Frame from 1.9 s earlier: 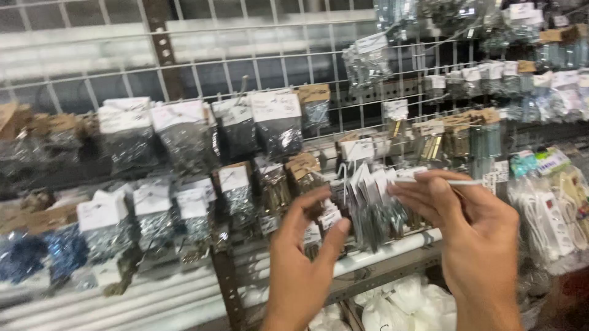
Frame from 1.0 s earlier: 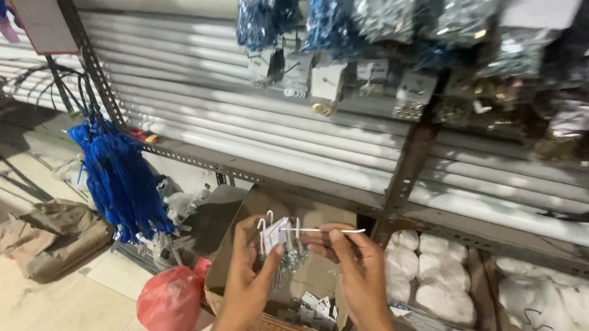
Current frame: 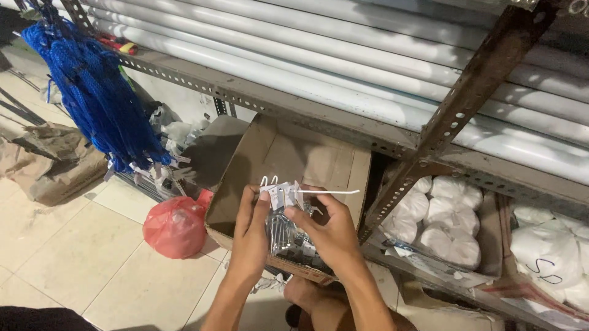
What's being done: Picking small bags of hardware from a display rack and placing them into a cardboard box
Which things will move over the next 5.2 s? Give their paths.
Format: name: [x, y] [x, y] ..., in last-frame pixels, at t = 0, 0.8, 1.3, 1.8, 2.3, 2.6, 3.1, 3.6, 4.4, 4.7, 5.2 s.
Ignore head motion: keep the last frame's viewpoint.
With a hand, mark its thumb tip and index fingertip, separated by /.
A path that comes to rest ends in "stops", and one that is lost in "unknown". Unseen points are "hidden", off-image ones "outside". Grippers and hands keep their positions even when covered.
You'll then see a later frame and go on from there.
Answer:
white wire hook with bag of long silver screws: [277, 208] [266, 224] [250, 231] [263, 225] [289, 231] [282, 236] [274, 245] [274, 245] [291, 242] [285, 241] [276, 245]
small white-tagged bag of silver fasteners: [298, 204] [289, 220] [317, 211] [313, 242] hidden hidden hidden hidden hidden hidden hidden
small white-tagged bag of silver screws: [289, 209] [276, 223] [261, 228] [276, 223] [303, 228] [299, 232] [317, 219] [325, 235] hidden hidden hidden
small white-tagged bag of silver hardware: [281, 208] [268, 225] [252, 232] [266, 226] [292, 232] [286, 237] [276, 242] [277, 242] [295, 238] [303, 234] [339, 212]
left hand: [264, 195]/[272, 197] [253, 218]/[247, 207] [238, 224]/[242, 225] [255, 217]/[243, 210] [280, 226]/[287, 219] [274, 232]/[280, 223] [268, 238]/[271, 232] [260, 242]/[264, 236] [278, 231]/[284, 226] [273, 233]/[279, 227] [265, 242]/[269, 235]
right hand: [288, 207]/[294, 186] [299, 220]/[294, 209] [320, 210]/[315, 197] [310, 215]/[307, 205] [311, 221]/[308, 216] [308, 225]/[302, 222] [321, 213]/[315, 211] [345, 215]/[347, 208] [300, 228]/[301, 222] [308, 228]/[304, 225] [340, 197]/[340, 196]

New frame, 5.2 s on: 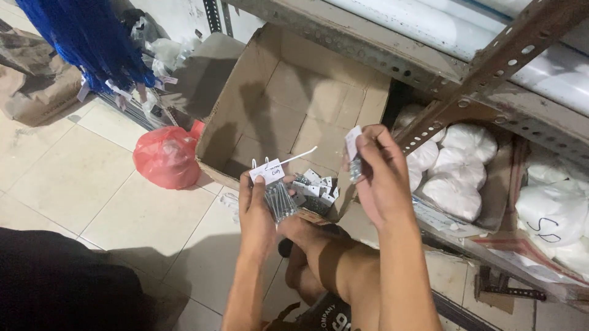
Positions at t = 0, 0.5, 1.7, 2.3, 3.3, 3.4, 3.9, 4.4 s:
white wire hook with bag of long silver screws: [274, 187] [291, 187] hidden hidden hidden hidden hidden hidden
small white-tagged bag of silver hardware: [354, 154] [328, 188] hidden hidden hidden hidden hidden hidden
left hand: [262, 182]/[266, 174] [276, 178]/[277, 169] unknown
right hand: [357, 136]/[357, 136] [334, 169]/[332, 142] unknown

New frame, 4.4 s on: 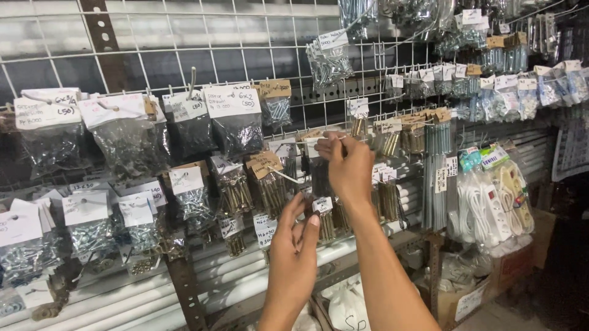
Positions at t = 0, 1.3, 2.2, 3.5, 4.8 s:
white wire hook with brown-tagged bags of black screws: [314, 154] [268, 263] outside outside outside
white-tagged bag of black screws: [320, 167] [311, 293] outside outside outside
bag of black screws with white and green tag: hidden [320, 274] outside outside outside
left hand: [314, 217]/[301, 193] [295, 272]/[270, 228] outside outside outside
right hand: [333, 141]/[323, 138] [362, 235]/[336, 236] outside outside outside

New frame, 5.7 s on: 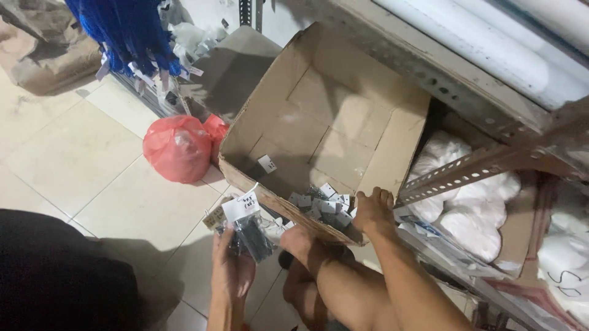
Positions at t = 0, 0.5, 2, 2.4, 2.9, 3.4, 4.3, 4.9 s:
white wire hook with brown-tagged bags of black screws: [225, 230] [236, 228] [252, 196] [242, 210] [237, 216] [254, 206] [287, 181] [296, 193]
bag of black screws with white and green tag: [248, 226] [260, 231] [298, 169] [320, 150] [302, 149] [257, 147] stops
open cardboard box: [324, 133] [331, 137] [342, 138] stops
left hand: [230, 225]/[230, 212] [243, 228]/[241, 215] [251, 189]/[253, 183] [237, 206]/[246, 201] [231, 214]/[243, 206] [247, 203]/[261, 194] [281, 189]/[290, 164] [290, 198]/[287, 152]
right hand: [367, 217]/[361, 202] [359, 227]/[354, 209] [305, 158]/[296, 157] [330, 143]/[331, 147] [308, 146]/[307, 144] [295, 141]/[291, 140] [301, 172]/[296, 161] [303, 168]/[300, 162]

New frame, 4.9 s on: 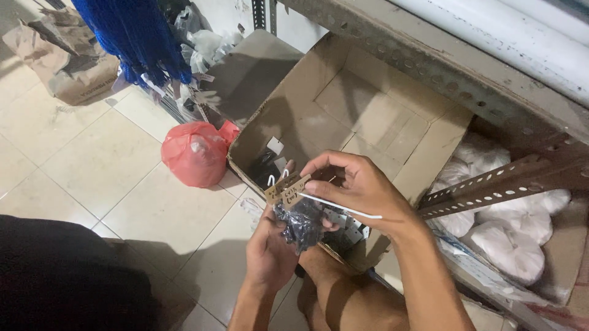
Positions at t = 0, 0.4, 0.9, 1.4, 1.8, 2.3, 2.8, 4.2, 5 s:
white wire hook with brown-tagged bags of black screws: [296, 213] [292, 208] [366, 260] hidden hidden hidden hidden hidden hidden
left hand: [289, 219]/[290, 166] [278, 207]/[308, 193] [324, 212]/[336, 185] outside unknown
right hand: [305, 186]/[303, 179] [327, 159]/[309, 172] [466, 268]/[403, 229] unknown

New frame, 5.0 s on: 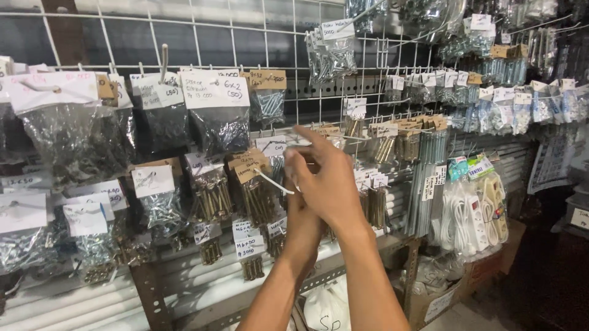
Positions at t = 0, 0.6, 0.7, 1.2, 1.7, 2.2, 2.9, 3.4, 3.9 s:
white wire hook with bag of long silver screws: [276, 156] [290, 146] [294, 149] [301, 155] stops
white wire hook with brown-tagged bags of brass bolts: [256, 184] [256, 184] [256, 184] [256, 184] [256, 184] [253, 182] [259, 175] [268, 171] [263, 175]
left hand: [328, 196]/[299, 168] [330, 199]/[293, 174] [339, 199]/[300, 172] [334, 199]/[303, 183] [304, 247]/[284, 201] [261, 233]/[240, 192] [256, 226]/[242, 186] [267, 223]/[252, 183] [268, 227]/[251, 186]
right hand: [291, 158]/[288, 131] [328, 137]/[308, 131] [332, 141]/[314, 137] [331, 139]/[314, 139] [304, 180]/[305, 160] [270, 174]/[256, 162] [274, 170]/[259, 151] [287, 168]/[272, 162] [283, 176]/[269, 167]

